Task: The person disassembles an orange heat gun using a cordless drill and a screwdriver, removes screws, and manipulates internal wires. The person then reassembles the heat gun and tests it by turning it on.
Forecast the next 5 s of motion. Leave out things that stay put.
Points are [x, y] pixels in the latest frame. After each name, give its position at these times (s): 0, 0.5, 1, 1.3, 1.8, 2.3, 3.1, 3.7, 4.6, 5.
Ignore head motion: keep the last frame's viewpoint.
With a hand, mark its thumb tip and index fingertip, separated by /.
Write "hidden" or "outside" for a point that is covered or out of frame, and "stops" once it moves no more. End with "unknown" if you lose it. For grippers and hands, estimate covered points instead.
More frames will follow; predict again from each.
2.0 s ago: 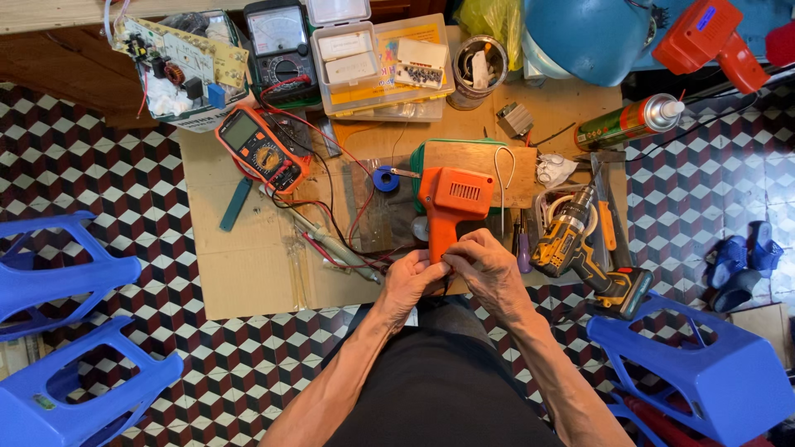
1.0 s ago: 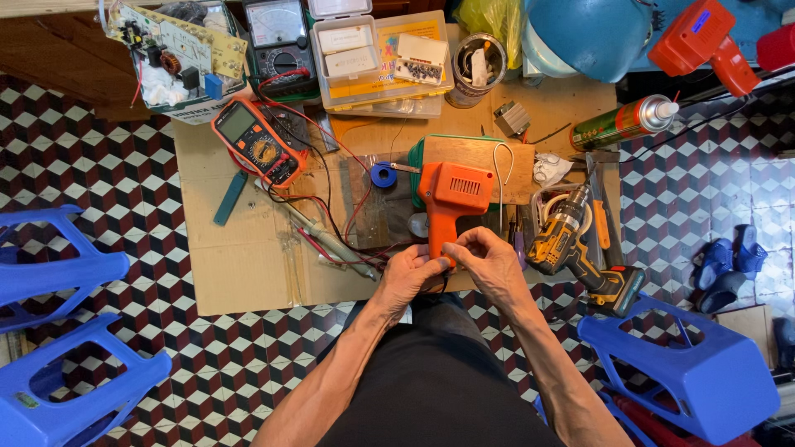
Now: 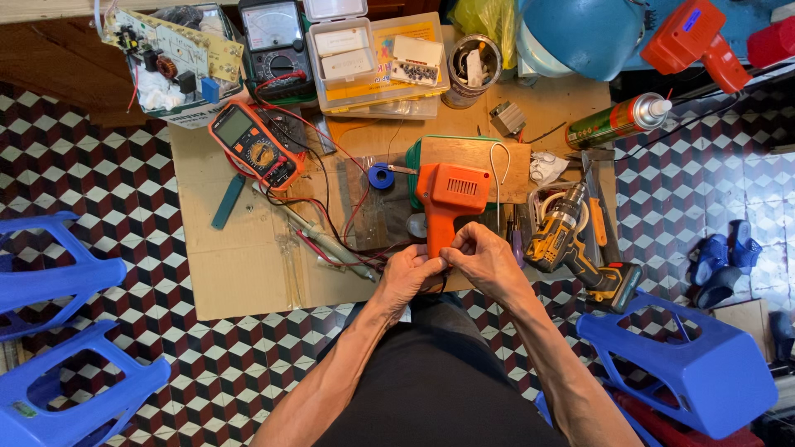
orange heat gun: [447, 204] [445, 199] [435, 194] [438, 195] [462, 196] stops
yellow and black cordless drill: [566, 248] [566, 248] [559, 234] [576, 241] [586, 325] [511, 327] [486, 321] [462, 306] [449, 321] [448, 323]
left hand: [441, 260]/[438, 250] [438, 251]/[441, 250] [429, 247]/[431, 249] [432, 247]/[435, 252] [454, 251]/[455, 254] [454, 252]/[456, 254] [448, 251]/[447, 252] [449, 253]/[449, 253] [460, 252]/[457, 248] [461, 251]/[459, 249]
right hand: [444, 252]/[457, 252] [568, 265]/[580, 259] [553, 265]/[571, 228] [567, 271]/[595, 233] [584, 327]/[568, 305] [519, 333]/[494, 315] [498, 320]/[463, 312] [445, 304]/[444, 316] [439, 293]/[434, 309] [439, 292]/[433, 309]

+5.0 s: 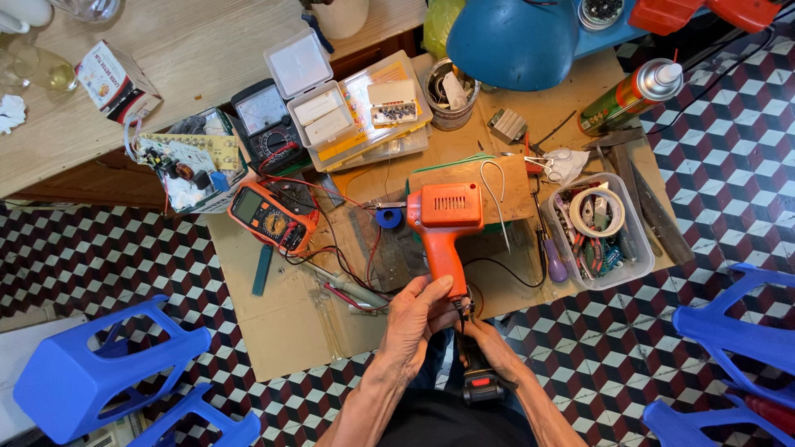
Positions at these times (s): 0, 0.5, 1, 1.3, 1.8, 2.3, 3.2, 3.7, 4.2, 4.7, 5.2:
orange heat gun: [443, 223] [443, 224] [437, 230] [427, 237] [427, 231] [443, 243] [444, 237] [445, 235] [453, 214] [455, 214] [459, 209]
yellow and black cordless drill: [471, 350] [471, 350] [486, 327] [520, 332] [606, 308] [614, 229] [627, 217] stops
purple-handled screwdriver: [551, 255] [551, 255] [551, 255] [551, 255] [551, 255] [551, 255] [551, 255] [564, 253] [554, 259] [543, 262] [627, 236]
looped white wire: [494, 192] [494, 192] [494, 192] [494, 192] [494, 192] [494, 192] [562, 206] [570, 222] [570, 222] hidden hidden
left hand: [445, 281]/[450, 276] [443, 281]/[450, 277] [429, 285]/[438, 286] [418, 294]/[431, 284] [423, 277]/[432, 278] [449, 235]/[448, 246] [448, 225]/[448, 242] [448, 222]/[448, 242] [459, 199]/[450, 235] [455, 208]/[429, 239] [460, 224]/[431, 208]
right hand: [459, 319]/[459, 336] [460, 318]/[458, 336] [473, 323]/[480, 339] [505, 337]/[519, 357] [574, 317]/[582, 325] [593, 250]/[636, 244] [561, 235]/[555, 241] [572, 278]/[568, 276] [535, 278]/[549, 267] [530, 290]/[551, 274] [630, 250]/[663, 229]

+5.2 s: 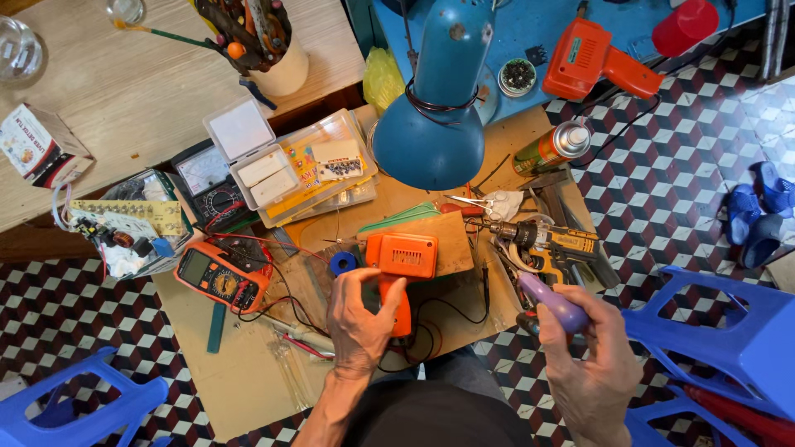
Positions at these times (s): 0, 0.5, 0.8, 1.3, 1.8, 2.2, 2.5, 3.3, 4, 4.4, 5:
orange heat gun: [400, 268] [396, 265] [397, 264] [395, 265] [393, 263] [389, 256] [395, 260] [411, 273] [420, 312] [366, 342] [383, 368]
purple-handled screwdriver: [542, 296] [496, 261] [496, 259] [485, 259] [445, 256] [444, 247] [446, 248] [308, 285] [358, 317] stops
left hand: [402, 283]/[373, 269] [426, 271]/[393, 232] [428, 272]/[392, 232] [426, 273]/[390, 233] [421, 269]/[392, 232] [431, 257]/[422, 236] [427, 247]/[425, 238] [403, 271]/[402, 259] [363, 317]/[383, 301] [316, 342]/[333, 326] [337, 344]/[353, 346]
right hand: [544, 311]/[568, 291] [468, 255]/[492, 237] [466, 256]/[486, 236] [445, 254]/[471, 234] [401, 267]/[413, 240] [400, 261]/[413, 220] [451, 265]/[462, 225] [380, 323]/[380, 318] [434, 346]/[457, 330] [374, 388]/[401, 351] [370, 421]/[384, 399]

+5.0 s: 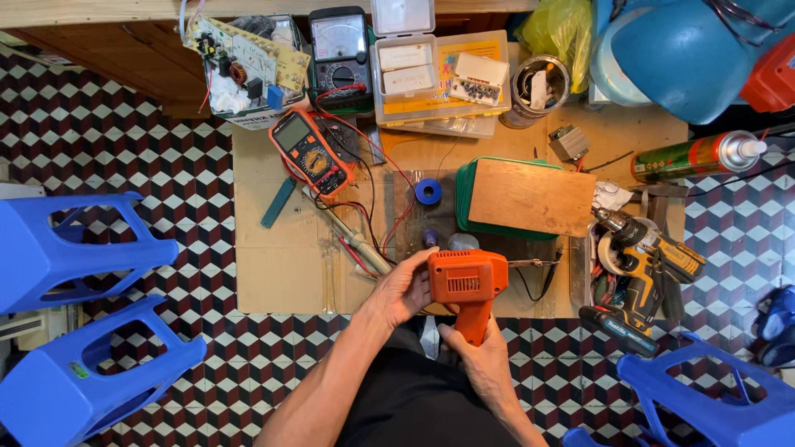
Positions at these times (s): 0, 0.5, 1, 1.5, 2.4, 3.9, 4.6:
yellow and black cordless drill: [650, 267] [650, 267] [650, 267] [653, 270] [698, 322] [594, 318] [594, 299]
left hand: [431, 248]/[442, 257] [449, 260]/[440, 243] [453, 257]/[450, 242] [476, 250]/[465, 238] [482, 262]/[468, 238] [477, 265]/[464, 243] [474, 265]/[464, 245]
right hand: [444, 330]/[456, 317] [442, 320]/[449, 313] [503, 339]/[498, 343] [644, 285]/[662, 287] [677, 328]/[677, 310] [614, 348]/[583, 261] [587, 327]/[538, 225]

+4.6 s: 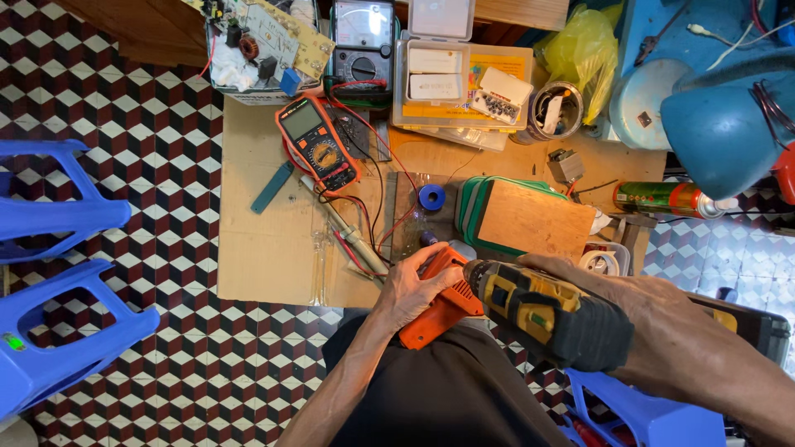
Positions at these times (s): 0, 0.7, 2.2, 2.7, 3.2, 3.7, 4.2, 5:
orange heat gun: [442, 294] [442, 293] [446, 295] [446, 296] [448, 297] [445, 292] [463, 267] [484, 233]
yellow and black cordless drill: [562, 315] [555, 327] [568, 351] [541, 364] [467, 383] [446, 387] [536, 354] [607, 208]
left hand: [457, 274]/[443, 246] [461, 276]/[445, 246] [465, 277]/[446, 247] [466, 280]/[450, 250] [446, 288]/[434, 262] [449, 289]/[438, 264] [476, 256]/[463, 225] [486, 203]/[473, 194]
right hand: [568, 355]/[533, 250] [568, 365]/[535, 260] [558, 377]/[543, 290] [540, 378]/[536, 303] [494, 421]/[480, 369] [465, 415]/[465, 374] [553, 366]/[545, 315] [563, 251]/[553, 199]

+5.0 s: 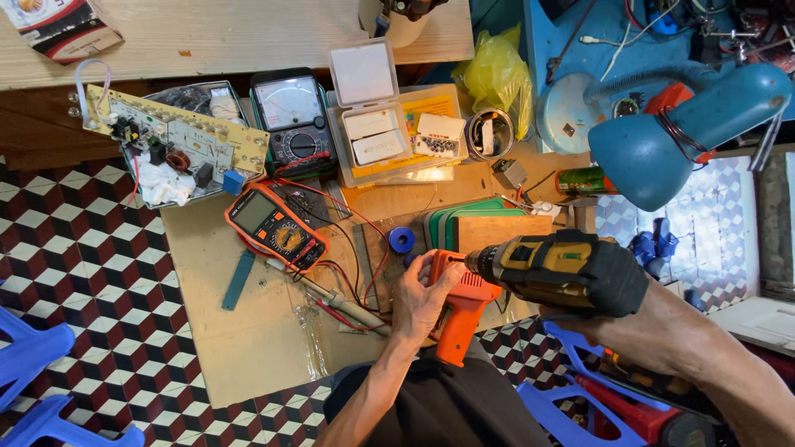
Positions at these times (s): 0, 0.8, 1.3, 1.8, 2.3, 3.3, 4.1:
orange heat gun: [465, 293] [461, 298] [451, 300] [459, 310] [456, 313] [457, 298] [533, 291]
yellow and black cordless drill: [569, 279] [560, 306] [653, 361] [580, 283] [578, 271] stops
left hand: [459, 270]/[442, 254] [458, 275]/[443, 254] [445, 278]/[429, 257] [444, 296]/[427, 277] [433, 307]/[421, 286] [412, 261]/[417, 261] [421, 282]/[417, 278]
right hand: [543, 316]/[519, 268] [540, 354]/[540, 319] [639, 363]/[633, 346] [587, 283]/[572, 277] [500, 324]/[486, 307] [476, 296]/[460, 294] [561, 287]/[524, 274]

